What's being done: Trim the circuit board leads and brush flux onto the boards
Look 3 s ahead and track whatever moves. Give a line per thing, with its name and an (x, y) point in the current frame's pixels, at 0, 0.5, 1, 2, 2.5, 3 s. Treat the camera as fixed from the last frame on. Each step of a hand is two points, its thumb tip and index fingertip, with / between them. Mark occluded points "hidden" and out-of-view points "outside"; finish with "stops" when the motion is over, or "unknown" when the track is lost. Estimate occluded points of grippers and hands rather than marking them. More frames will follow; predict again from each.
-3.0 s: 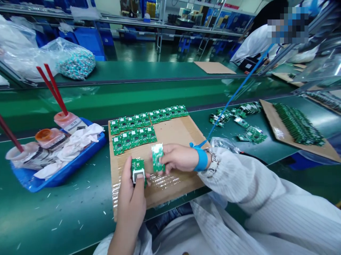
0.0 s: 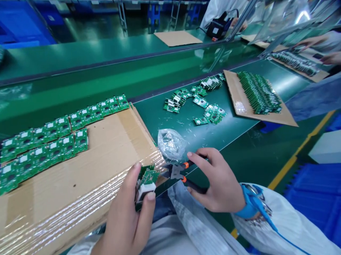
black-handled cutting pliers: (186, 175) (179, 166) (178, 162) (209, 152) (195, 145) (166, 163)
small stack of green circuit boards: (147, 182) (147, 177) (148, 177) (162, 171) (145, 183) (104, 200)
left hand: (149, 193)/(137, 165) (147, 188)/(136, 159) (150, 186)/(133, 157) (164, 172)/(152, 147) (148, 186)/(137, 157) (104, 206)/(94, 174)
right hand: (193, 181)/(186, 153) (186, 176)/(178, 150) (185, 167)/(178, 151) (209, 169)/(203, 146) (189, 156)/(192, 143) (88, 222)/(109, 212)

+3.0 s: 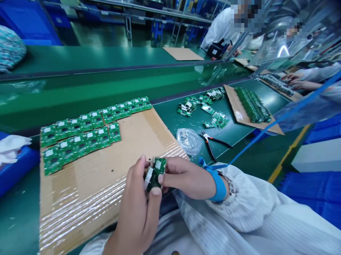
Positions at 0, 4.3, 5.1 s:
left hand: (152, 181)/(144, 154) (172, 129)/(171, 126) (185, 110)/(186, 106)
right hand: (152, 186)/(159, 185) (208, 109)/(205, 110) (229, 118)/(222, 120)

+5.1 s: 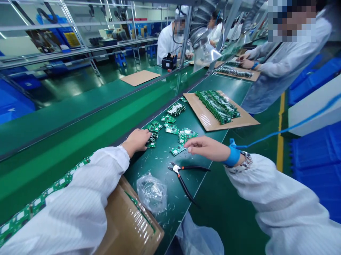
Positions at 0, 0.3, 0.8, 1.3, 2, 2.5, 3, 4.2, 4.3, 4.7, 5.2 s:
black-handled cutting pliers: (184, 177) (184, 177) (184, 177) (184, 177) (184, 177) (184, 177) (184, 177) (203, 230) outside outside outside
thick stack of green circuit boards: (151, 140) (151, 141) (152, 139) (152, 138) (148, 148) (147, 149) (147, 148) outside outside outside outside
left hand: (150, 145)/(150, 138) (149, 145)/(150, 139) (151, 145)/(152, 140) (150, 144)/(151, 138) (149, 152)/(148, 147) (148, 151)/(148, 144) (147, 151)/(146, 147) outside outside outside outside
right hand: (186, 150)/(184, 149) (186, 152)/(184, 152) (179, 155)/(176, 155) (182, 159)/(179, 159) (165, 156)/(159, 152) (150, 154)/(145, 144) (154, 152)/(151, 142) (204, 215)/(187, 216) outside outside (188, 248)/(171, 231)

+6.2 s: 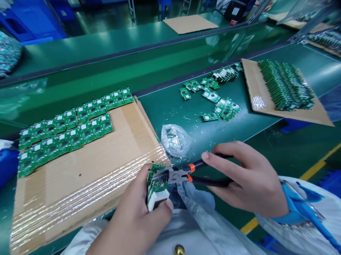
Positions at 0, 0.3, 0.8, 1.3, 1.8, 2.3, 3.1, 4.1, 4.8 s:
black-handled cutting pliers: (194, 174) (195, 168) (207, 168) (216, 176) (218, 177) (213, 176) (205, 173) (206, 168) (202, 166)
thick stack of green circuit boards: (158, 187) (166, 181) (180, 185) (174, 191) (170, 191) (168, 187) (169, 182) (173, 187) (173, 189)
left hand: (172, 194)/(168, 173) (178, 185)/(176, 172) (189, 191)/(187, 185) (197, 207)/(182, 171) (187, 205)/(175, 172) (185, 195)/(169, 168) (185, 186)/(169, 163) (195, 200)/(178, 167) (192, 203)/(177, 174)
right hand: (209, 170)/(199, 157) (214, 167)/(201, 153) (221, 173)/(209, 156) (226, 172)/(220, 153) (231, 168)/(227, 156) (226, 168)/(224, 156) (220, 174)/(217, 159) (218, 168)/(214, 150) (214, 167)/(211, 151)

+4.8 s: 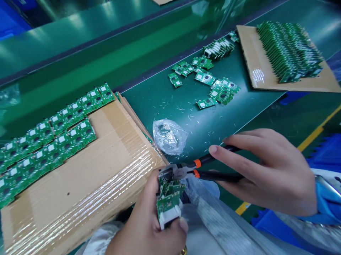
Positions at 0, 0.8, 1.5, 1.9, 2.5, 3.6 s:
black-handled cutting pliers: (200, 169) (197, 167) (200, 126) stops
thick stack of green circuit boards: (169, 200) (171, 193) (146, 221) (116, 200) hidden (71, 207)
green circuit board: hidden hidden hidden hidden (112, 164) (71, 140)
left hand: (192, 215)/(174, 179) (196, 207)/(181, 177) (155, 218)/(139, 185) (126, 197)/(105, 168) unknown
right hand: (214, 166)/(208, 151) (212, 168)/(203, 151) (198, 137)/(208, 113) outside/(120, 212) (118, 165)/(116, 171) (70, 208)/(84, 193)

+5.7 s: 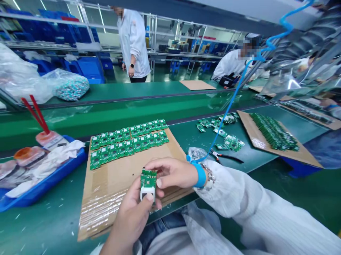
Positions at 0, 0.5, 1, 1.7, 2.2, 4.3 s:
thick stack of green circuit boards: (148, 185) (154, 180) (148, 178) (148, 179) (150, 184) (180, 180)
green circuit board: hidden hidden (170, 130) (168, 133) (169, 132) (178, 132)
left hand: (154, 189)/(153, 178) (151, 187)/(151, 174) (150, 178)/(144, 173) (150, 178)/(146, 175) (153, 180)/(148, 176) (186, 180)/(183, 183)
right hand: (155, 188)/(144, 174) (159, 191)/(149, 173) (167, 135)/(169, 137) (168, 131)/(171, 130) (168, 132)/(171, 132) unknown

